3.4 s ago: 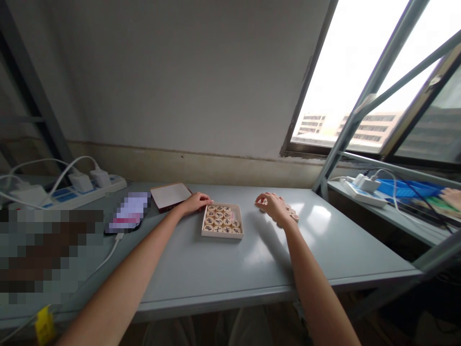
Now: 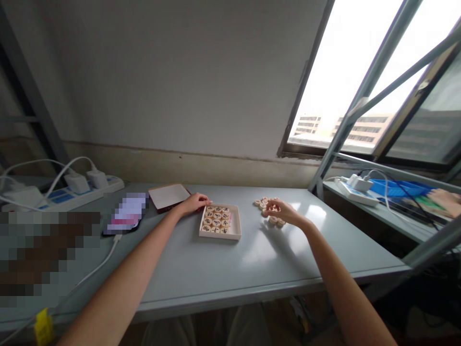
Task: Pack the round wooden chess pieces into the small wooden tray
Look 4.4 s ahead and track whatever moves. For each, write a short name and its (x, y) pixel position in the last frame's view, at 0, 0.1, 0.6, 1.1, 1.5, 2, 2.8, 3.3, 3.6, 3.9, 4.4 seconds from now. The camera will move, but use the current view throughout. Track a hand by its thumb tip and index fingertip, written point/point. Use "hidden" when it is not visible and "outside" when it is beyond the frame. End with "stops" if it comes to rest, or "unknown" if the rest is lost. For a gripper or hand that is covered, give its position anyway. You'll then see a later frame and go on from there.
round wooden chess piece: (225, 217) (225, 217) (225, 217) (225, 217) (226, 216) (253, 205) hidden hidden hidden hidden hidden
round wooden chess piece: (225, 224) (225, 224) (225, 224) (225, 224) (225, 224) (225, 224) (228, 216) (230, 215) (231, 213) (238, 206) (257, 213)
right hand: (263, 212)/(265, 212) (255, 209)/(254, 207) (230, 209)/(229, 203) (247, 204)/(245, 197) (227, 220)/(223, 214) (256, 210)/(255, 204) (231, 213)/(228, 213) (231, 215)/(229, 214) (233, 213)/(229, 210) (239, 208)/(237, 204) (260, 215)/(256, 213)

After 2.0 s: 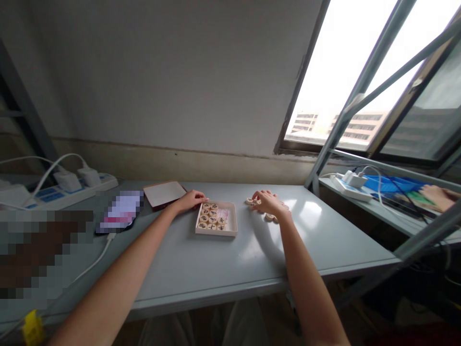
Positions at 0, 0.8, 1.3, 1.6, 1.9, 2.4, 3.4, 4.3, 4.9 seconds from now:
round wooden chess piece: (221, 221) (224, 214) (226, 213) (228, 211) (235, 204) (254, 210) hidden hidden hidden
round wooden chess piece: (221, 228) (221, 228) (221, 228) (221, 228) (221, 228) (221, 228) (226, 219) hidden hidden
right hand: (252, 207)/(252, 201) (227, 211)/(224, 211) (227, 213)/(225, 212) (229, 210)/(225, 208) (235, 205)/(234, 202) (256, 212)/(253, 210) (229, 222)/(225, 218) unknown

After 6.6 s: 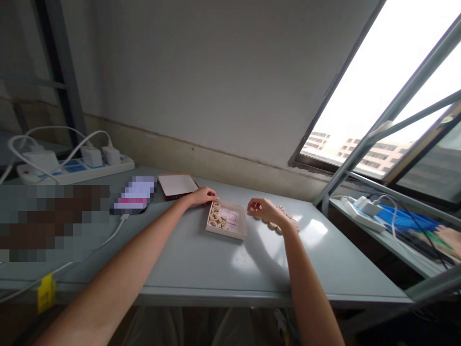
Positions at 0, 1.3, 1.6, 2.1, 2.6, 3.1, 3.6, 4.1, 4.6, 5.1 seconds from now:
small square wooden tray: (226, 220) (226, 220) (226, 220) (226, 220) (226, 220) (226, 220) (220, 223) (214, 228) stops
round wooden chess piece: (221, 226) (221, 226) (223, 225) (270, 228) hidden hidden hidden hidden hidden hidden
round wooden chess piece: (216, 206) (216, 206) (216, 206) (216, 206) (216, 206) (214, 205) (247, 209) hidden hidden hidden
round wooden chess piece: (215, 211) (215, 211) (215, 211) (215, 211) (215, 211) (215, 211) (215, 211) (213, 214) (250, 209) hidden
left hand: (220, 200)/(214, 203) (221, 200)/(214, 203) (221, 200)/(214, 203) (221, 200)/(213, 203) (219, 201)/(214, 204) (214, 202)/(213, 205) (212, 204)/(211, 206) stops
right hand: (248, 213)/(247, 211) (232, 226)/(227, 220) (229, 228)/(225, 221) (270, 229)/(269, 223) (259, 219)/(258, 217) (215, 208)/(215, 203) (246, 209)/(248, 205) (210, 224)/(207, 212) (246, 213)/(244, 207) (224, 221)/(218, 212)

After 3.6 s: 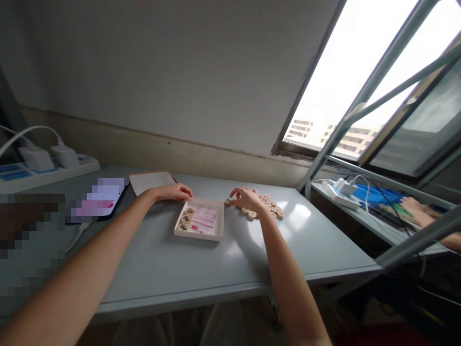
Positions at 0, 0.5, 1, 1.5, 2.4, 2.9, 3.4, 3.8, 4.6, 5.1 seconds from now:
small square wooden tray: (200, 219) (194, 226) (195, 224) (194, 225) (193, 225) (193, 226) (194, 225) stops
folded red-printed plastic chessboard sheet: (203, 220) (203, 220) (203, 220) (203, 220) (203, 220) (203, 220) (203, 220) (203, 220) (190, 223) (194, 230)
round wooden chess piece: (188, 213) (187, 212) (229, 201) hidden hidden hidden hidden hidden hidden hidden
round wooden chess piece: (185, 220) (185, 220) (185, 220) (185, 220) (238, 208) hidden hidden hidden hidden hidden
round wooden chess piece: (183, 227) (183, 227) (183, 227) (183, 227) (183, 227) (183, 227) (223, 213) (240, 215) hidden hidden
right hand: (229, 201)/(231, 197) (189, 222)/(186, 209) (228, 205)/(226, 200) (205, 217)/(197, 208) (238, 214)/(233, 208) (204, 216)/(198, 209) (223, 220)/(218, 214) (243, 221)/(235, 212) (198, 229)/(195, 218) (207, 228)/(201, 216)

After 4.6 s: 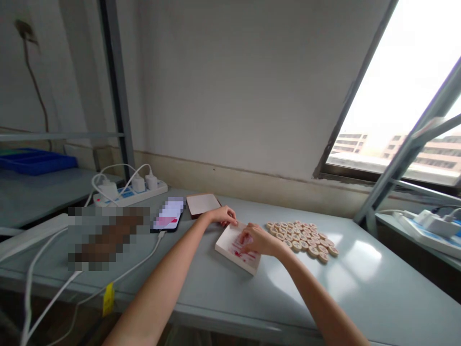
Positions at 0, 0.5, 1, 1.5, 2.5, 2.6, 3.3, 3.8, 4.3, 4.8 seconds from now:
small square wooden tray: (240, 247) (241, 248) (243, 246) (244, 247) (244, 247) (244, 247) (246, 247) (248, 250) (251, 254) (251, 255)
folded red-printed plastic chessboard sheet: (243, 246) (250, 250) (294, 266) (284, 261) (242, 244) (243, 245) (243, 245) (246, 250) stops
round wooden chess piece: hidden hidden hidden hidden hidden hidden hidden (283, 245) (241, 230) (240, 234)
left hand: (237, 226)/(234, 225) (239, 226)/(235, 224) (238, 225)/(237, 224) (239, 210)/(232, 214) (245, 227)/(245, 217) (243, 231)/(244, 220) (242, 237)/(246, 225) (240, 235)/(245, 227) (243, 225)/(243, 230) (244, 237)/(247, 230)
right hand: (242, 253)/(239, 242) (252, 254)/(245, 241) (297, 261)/(291, 244) (292, 258)/(278, 231) (254, 241)/(244, 229) (253, 241)/(244, 227) (289, 247)/(285, 240) (280, 246)/(281, 244) (243, 235)/(241, 230) (284, 244)/(281, 238)

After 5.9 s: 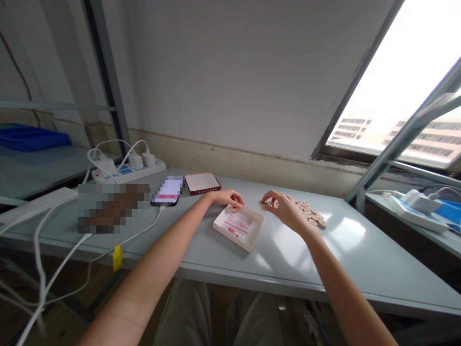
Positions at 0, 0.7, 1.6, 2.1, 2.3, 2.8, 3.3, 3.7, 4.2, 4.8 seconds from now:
small square wooden tray: (238, 226) (241, 225) (243, 225) (242, 217) (243, 217) (245, 217) stops
round wooden chess piece: (264, 204) (242, 208) hidden hidden hidden hidden hidden hidden hidden hidden
round wooden chess piece: hidden hidden (266, 211) (249, 206) stops
left hand: (241, 209)/(243, 207) (242, 207)/(243, 207) (245, 210)/(243, 208) (247, 203)/(244, 202) (247, 202)/(244, 203) (255, 204)/(248, 204) stops
right hand: (263, 204)/(263, 203) (245, 209)/(239, 210) (265, 210)/(266, 206) (253, 210)/(253, 204) (254, 206)/(255, 203) (268, 197)/(266, 194) (277, 204)/(274, 203) (279, 209)/(277, 204) (268, 201)/(267, 200) (260, 207)/(260, 205)

